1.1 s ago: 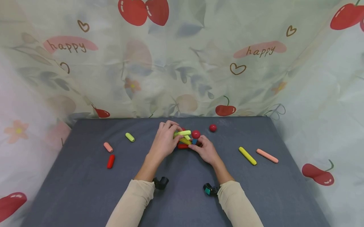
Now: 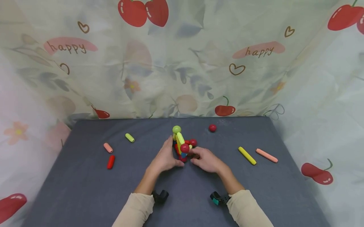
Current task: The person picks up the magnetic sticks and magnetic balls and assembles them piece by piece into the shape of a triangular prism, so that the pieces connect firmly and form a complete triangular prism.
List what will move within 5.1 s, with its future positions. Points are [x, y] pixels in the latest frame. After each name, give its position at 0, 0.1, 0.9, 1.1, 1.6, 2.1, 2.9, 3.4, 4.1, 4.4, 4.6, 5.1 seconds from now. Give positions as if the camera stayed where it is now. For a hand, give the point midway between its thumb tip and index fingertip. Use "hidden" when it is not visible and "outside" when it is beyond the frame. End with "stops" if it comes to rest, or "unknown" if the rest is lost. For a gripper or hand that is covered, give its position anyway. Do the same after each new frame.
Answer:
short lime magnetic stick: [180, 138] [180, 139] [181, 137] [183, 136] [181, 129] stops
short lime magnetic stick: [130, 137] [130, 137] [130, 137] [130, 137] [130, 137] [129, 136] [178, 150] [180, 151] stops
red magnetic ball: [212, 128] [212, 128] [212, 128] [212, 128] [212, 128] [212, 128] [212, 128] [212, 128] [213, 129] [212, 130] [204, 136] [181, 145]
left hand: [178, 147] [180, 147] [172, 142] [173, 141] [152, 132] [133, 134] [180, 148] [179, 149] [170, 137] stops
right hand: [189, 153] [190, 149] [193, 145] [189, 144] [189, 140] [186, 139] [187, 138] [188, 136] [209, 126] [209, 129] [201, 134] [180, 146]

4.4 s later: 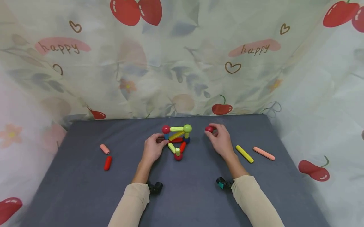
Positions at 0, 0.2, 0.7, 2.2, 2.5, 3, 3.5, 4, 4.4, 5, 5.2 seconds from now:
short lime magnetic stick: [178, 152] [178, 152] [178, 152] [190, 143] stops
red magnetic ball: [209, 129] [201, 135] [178, 145] [192, 137] stops
long yellow magnetic stick: [245, 154] [245, 154] [245, 154] [245, 154] [245, 154] [222, 134] [184, 125] [178, 137] [178, 142] stops
left hand: [168, 137] [168, 137] [167, 137] [172, 145] [171, 145] [172, 145] [171, 145] [171, 145] [171, 145] [171, 145] [168, 145]
right hand: [206, 128] [198, 134] [177, 146] [218, 143] [232, 146] [220, 132] [185, 123] [178, 136] [176, 140] [184, 145] [185, 144]

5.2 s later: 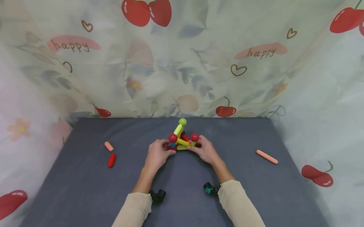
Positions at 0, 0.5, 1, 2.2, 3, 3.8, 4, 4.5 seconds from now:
short lime magnetic stick: [193, 144] [193, 143] [193, 143] [193, 143] [193, 144] [180, 152] [180, 153] [170, 144]
red magnetic ball: [195, 137] [195, 137] [195, 137] [195, 137] [195, 137] [180, 146] [180, 146] [169, 138]
long yellow magnetic stick: [183, 143] [185, 143] [185, 143] [185, 143] [184, 143] [174, 145] [175, 144] [174, 136]
short red magnetic stick: [111, 160] [111, 160] [112, 158] [184, 137] [185, 138] [175, 136] [176, 136] [171, 128]
left hand: [172, 145] [119, 151] [116, 157] [186, 132] [178, 137] [176, 144] [178, 143] [172, 145]
right hand: [188, 145] [188, 144] [188, 145] [188, 145] [188, 145] [186, 153] [192, 152] [240, 146]

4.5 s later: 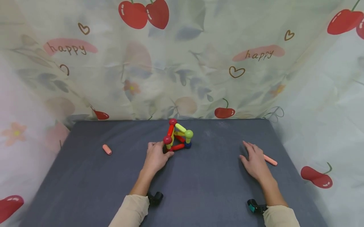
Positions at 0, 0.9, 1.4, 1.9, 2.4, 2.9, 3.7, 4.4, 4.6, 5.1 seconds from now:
long pink magnetic stick: [269, 160] [234, 145] [193, 131] [181, 132] [176, 140] [176, 142] [181, 143] stops
short pink magnetic stick: [107, 149] [107, 149] [107, 149] [107, 149] [107, 149] [107, 149] [107, 149] [109, 147] [115, 144] [170, 128]
left hand: [171, 147] [170, 146] [171, 146] [171, 146] [171, 146] [171, 145] [158, 141] [113, 146] [118, 141] [172, 128]
right hand: [239, 147] [231, 143] [191, 131] [179, 133] [176, 140] [175, 140] [186, 145] stops

